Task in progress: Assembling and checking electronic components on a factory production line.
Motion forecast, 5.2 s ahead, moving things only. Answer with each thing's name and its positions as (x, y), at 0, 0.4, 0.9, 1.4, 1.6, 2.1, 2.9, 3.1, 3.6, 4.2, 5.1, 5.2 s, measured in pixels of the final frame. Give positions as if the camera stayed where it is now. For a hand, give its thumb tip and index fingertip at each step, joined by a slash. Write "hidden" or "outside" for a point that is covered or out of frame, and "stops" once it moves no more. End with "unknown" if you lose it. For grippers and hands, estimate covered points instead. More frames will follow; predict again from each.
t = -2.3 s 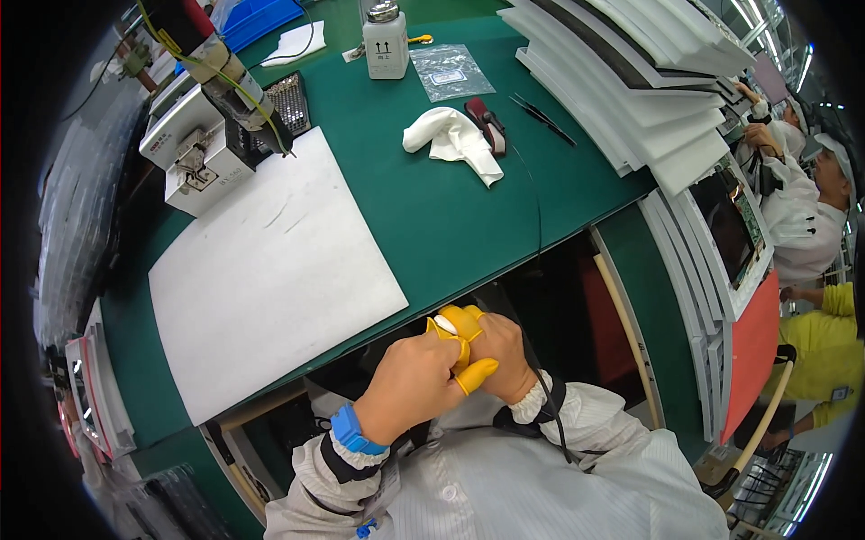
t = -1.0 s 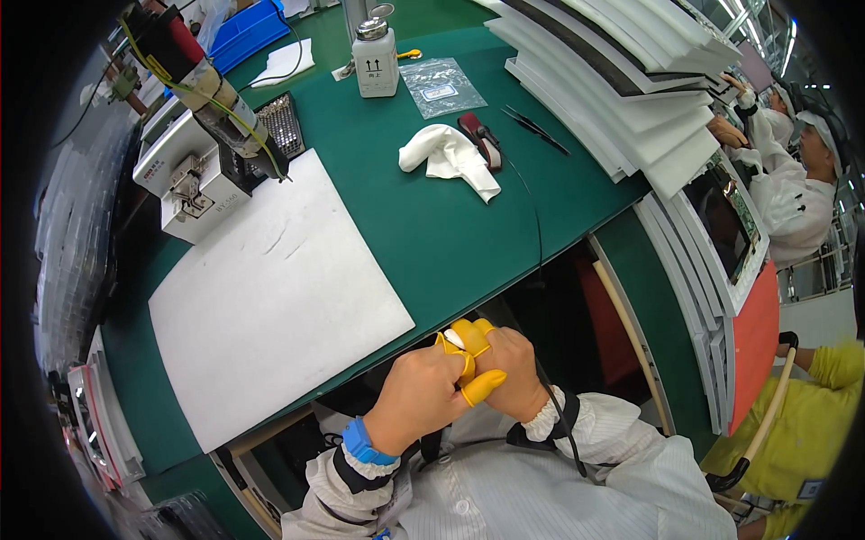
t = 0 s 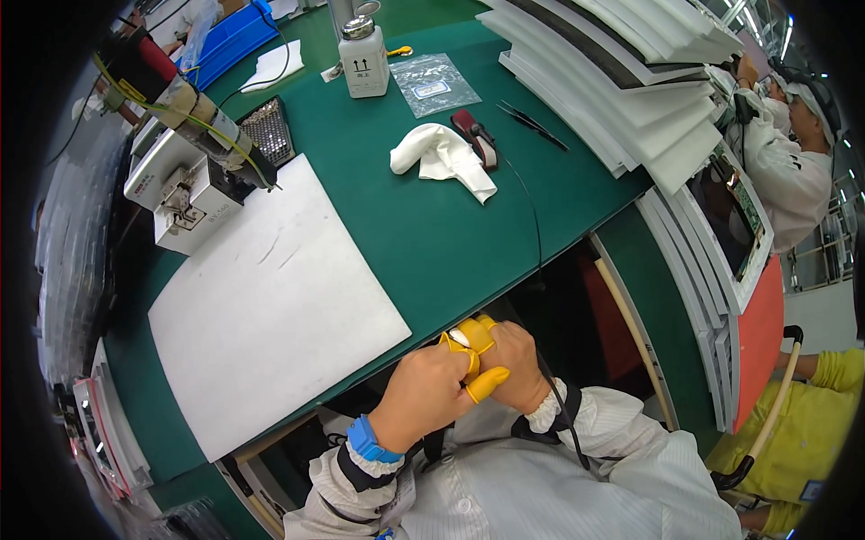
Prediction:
small white round disc: (459, 337) (461, 339) (485, 355) (429, 425) (432, 420) (442, 414) (464, 340) (460, 341) (459, 338) hidden hidden hidden
right hand: (463, 357)/(479, 354) (462, 358)/(476, 351) (473, 375)/(461, 347) (442, 426)/(415, 424) (446, 424)/(416, 417) (447, 421)/(423, 412) (471, 351)/(467, 328) (468, 351)/(465, 329) (464, 348)/(463, 334) (462, 376)/(461, 362) (458, 423)/(468, 410) (454, 424)/(457, 406)

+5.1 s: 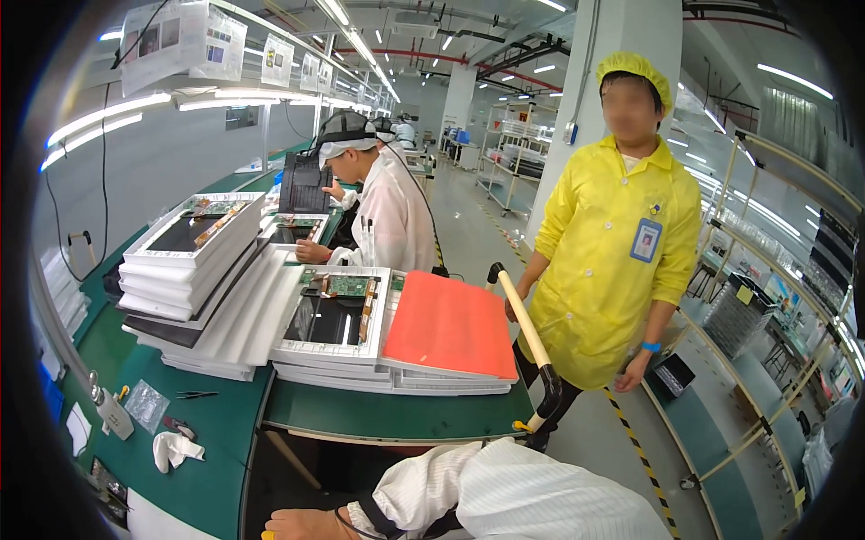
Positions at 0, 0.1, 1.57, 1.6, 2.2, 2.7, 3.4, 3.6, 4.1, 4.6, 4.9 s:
small white round disc: hidden hidden outside outside outside outside outside outside outside (258, 539) outside
right hand: outside outside outside outside outside outside outside outside (288, 531)/(291, 534) outside outside

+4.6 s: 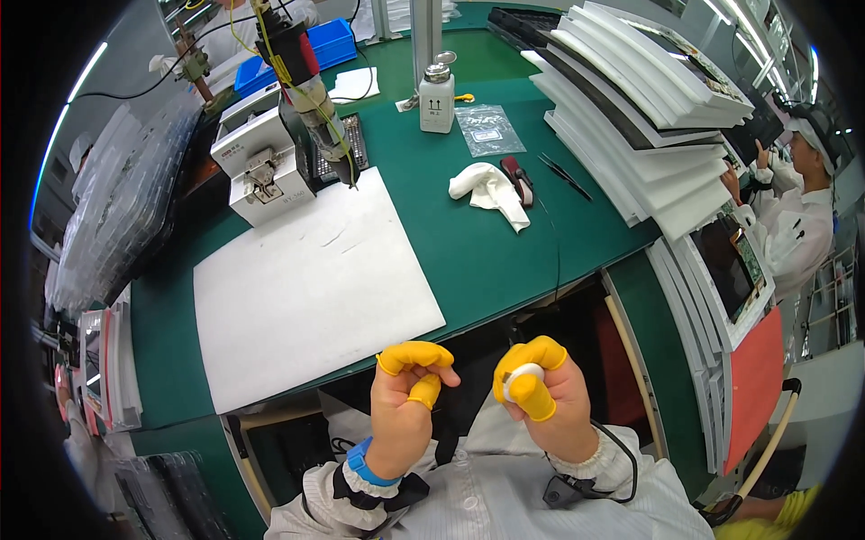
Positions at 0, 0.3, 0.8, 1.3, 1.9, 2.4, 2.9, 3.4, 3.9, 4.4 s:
small white round disc: (523, 382) (476, 357) (439, 391) (406, 407) (432, 420) (427, 429) (431, 424) (460, 371) (476, 343) hidden
left hand: (438, 379)/(434, 358) (432, 373)/(427, 348) (450, 403)/(450, 357) (405, 412)/(409, 374) (444, 422)/(439, 418) (445, 437)/(441, 430) (443, 425)/(440, 423) (460, 368)/(468, 365) (470, 345)/(484, 338) (458, 344)/(475, 329)
right hand: (523, 386)/(509, 372) (487, 354)/(466, 334) (458, 370)/(412, 354) (608, 277)/(505, 257) (474, 449)/(475, 423) (467, 457)/(484, 424) (464, 446)/(484, 423) (491, 396)/(496, 390) (496, 364)/(505, 359) (481, 360)/(491, 358)

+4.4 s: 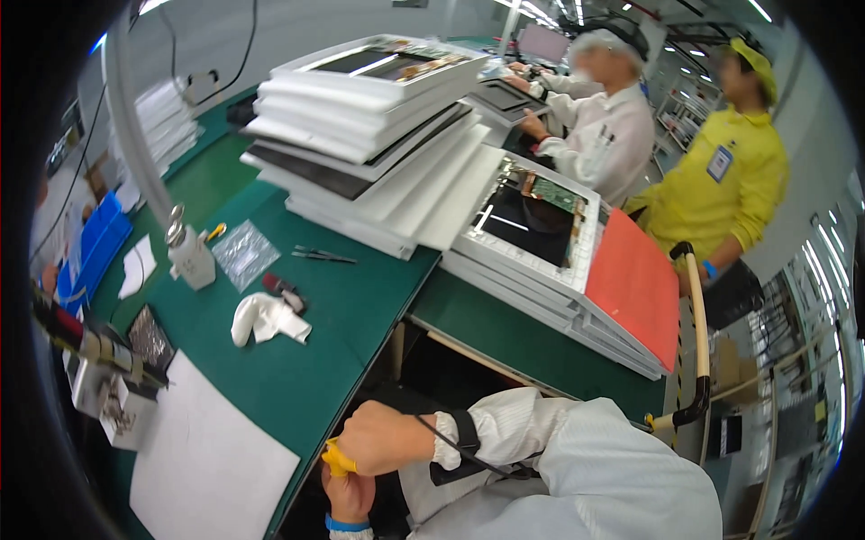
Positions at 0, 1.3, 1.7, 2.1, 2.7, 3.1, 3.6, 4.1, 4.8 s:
left hand: (332, 455)/(338, 433) (329, 449)/(336, 429) (333, 448)/(338, 428) (347, 439)/(359, 422) stops
right hand: (357, 458)/(365, 449) (354, 453)/(358, 444) (361, 453)/(366, 445) (375, 440)/(381, 431) (378, 440)/(382, 431) (376, 442)/(381, 433) (380, 444)/(386, 435) (379, 444)/(388, 435) (375, 452)/(386, 435)

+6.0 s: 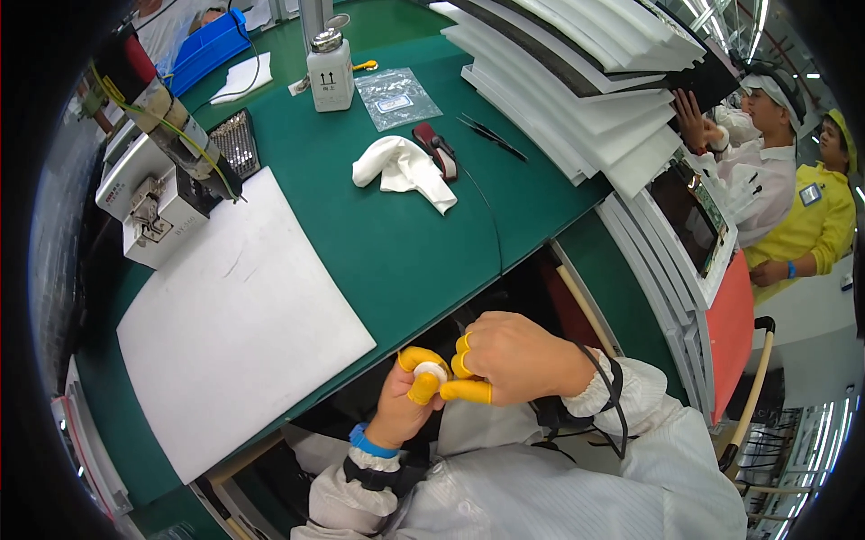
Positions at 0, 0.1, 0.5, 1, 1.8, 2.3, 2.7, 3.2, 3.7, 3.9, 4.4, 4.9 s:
small white round disc: (430, 375) (430, 386) (450, 408) (445, 409) (434, 411) hidden hidden hidden (400, 422) (415, 416) (389, 437) (386, 440)
left hand: (429, 374)/(437, 364) (437, 386)/(439, 374) (467, 414)/(460, 402) (466, 416)/(454, 404) (441, 405)/(439, 414) (417, 425)/(422, 431) (414, 420)/(423, 423) (410, 419)/(418, 419) (410, 421)/(416, 413) (418, 422)/(423, 404) (390, 446)/(393, 429) (393, 441)/(395, 428)
right hand: (460, 388)/(485, 373) (466, 401)/(491, 381) (481, 425)/(509, 401) (479, 424)/(509, 403) (460, 423)/(471, 407) (434, 436)/(443, 419) (432, 434)/(439, 421) (424, 436)/(437, 422) (421, 447)/(436, 429) (432, 443)/(458, 416) (418, 451)/(428, 432) (424, 445)/(434, 436)

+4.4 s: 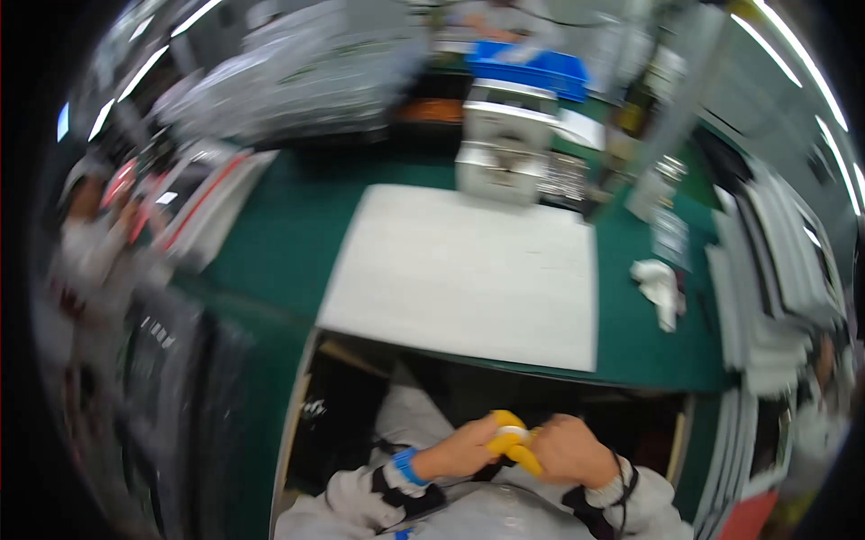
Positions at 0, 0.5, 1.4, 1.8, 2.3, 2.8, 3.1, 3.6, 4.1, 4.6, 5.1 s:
small white round disc: (512, 435) (517, 433) hidden hidden (563, 411) (555, 410) (563, 410) (592, 429) (576, 398) (571, 441) (566, 445)
left hand: (508, 441)/(520, 431) (524, 437)/(525, 431) (566, 424)/(560, 414) (579, 421)/(574, 411) (570, 416)/(567, 409) (563, 414)/(564, 402) (569, 420)/(569, 403) (599, 434)/(600, 424) (578, 392)/(581, 384) (579, 450)/(576, 434) (571, 460)/(573, 440)
right hand: (519, 459)/(535, 452) (525, 458)/(532, 459) (567, 444)/(570, 446) (581, 444)/(570, 439) (573, 431)/(564, 436) (578, 433)/(576, 438) (581, 431)/(580, 437) (568, 440)/(580, 444) (566, 472)/(584, 472) (577, 471)/(598, 464) (576, 469)/(598, 466)

